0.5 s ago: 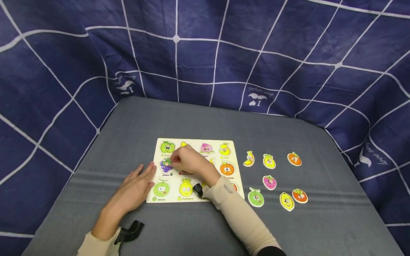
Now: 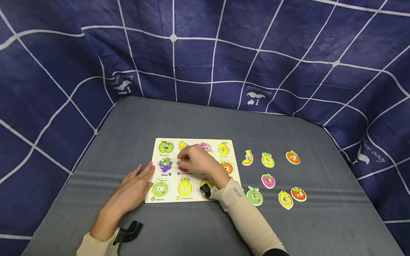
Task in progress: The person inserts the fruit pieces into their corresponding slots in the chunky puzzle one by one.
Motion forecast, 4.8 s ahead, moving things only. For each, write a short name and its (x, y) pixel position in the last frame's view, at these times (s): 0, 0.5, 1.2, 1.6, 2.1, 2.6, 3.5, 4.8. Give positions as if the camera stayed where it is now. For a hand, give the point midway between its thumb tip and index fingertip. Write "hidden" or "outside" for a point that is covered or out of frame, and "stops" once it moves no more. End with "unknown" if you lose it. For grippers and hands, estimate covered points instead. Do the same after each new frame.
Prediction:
right hand: (174, 164) (185, 166) (208, 163) (221, 165) (234, 168) (243, 170) (261, 173) (267, 181)

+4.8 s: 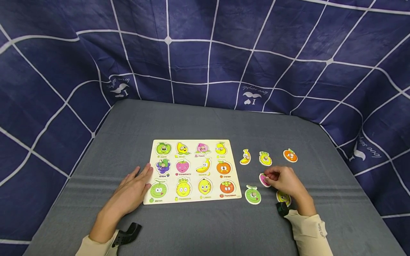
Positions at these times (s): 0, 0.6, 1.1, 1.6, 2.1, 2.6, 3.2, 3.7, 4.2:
pink strawberry puzzle piece: (265, 180) (265, 180) (265, 179) (265, 179) (264, 177) (260, 176) (255, 172) (248, 170) (241, 166)
right hand: (265, 180) (267, 181) (267, 182) (267, 182) (267, 180) (263, 179) (257, 175) (250, 172) (243, 168)

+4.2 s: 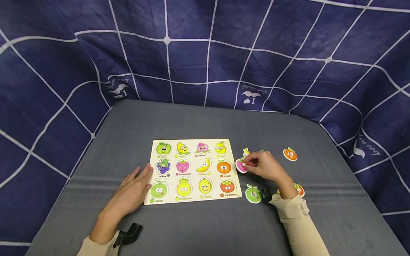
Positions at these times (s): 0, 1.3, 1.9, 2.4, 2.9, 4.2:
pink strawberry puzzle piece: (242, 166) (218, 164) (206, 163) (198, 163) (193, 163) (182, 166)
right hand: (243, 168) (218, 166) (206, 164) (198, 165) (191, 165) (181, 168)

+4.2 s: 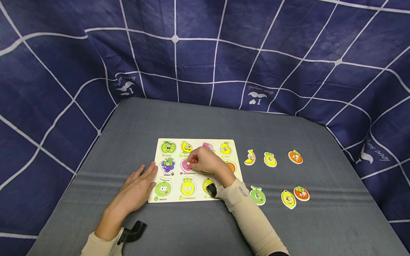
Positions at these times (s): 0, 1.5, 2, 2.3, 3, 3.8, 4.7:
right hand: (185, 167) (195, 164) (204, 162) (211, 162) (225, 161) (240, 158) (252, 160)

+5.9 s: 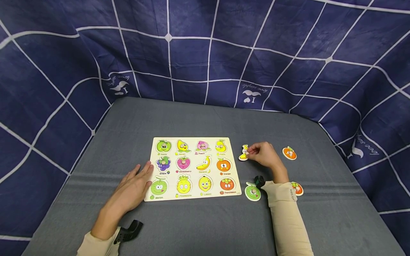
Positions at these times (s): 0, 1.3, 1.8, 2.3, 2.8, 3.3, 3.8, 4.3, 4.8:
yellow banana puzzle piece: (245, 153) (227, 156) (219, 159) (213, 160) (208, 162) (204, 164) stops
right hand: (247, 156) (229, 159) (220, 161) (214, 163) (210, 166) (205, 166) (204, 167) (206, 164) (210, 160)

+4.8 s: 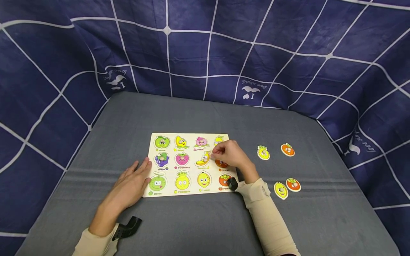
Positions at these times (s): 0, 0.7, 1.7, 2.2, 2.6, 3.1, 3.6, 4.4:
right hand: (209, 157) (224, 152) (248, 145) (256, 145) (264, 147) (276, 148) (285, 151) (291, 153)

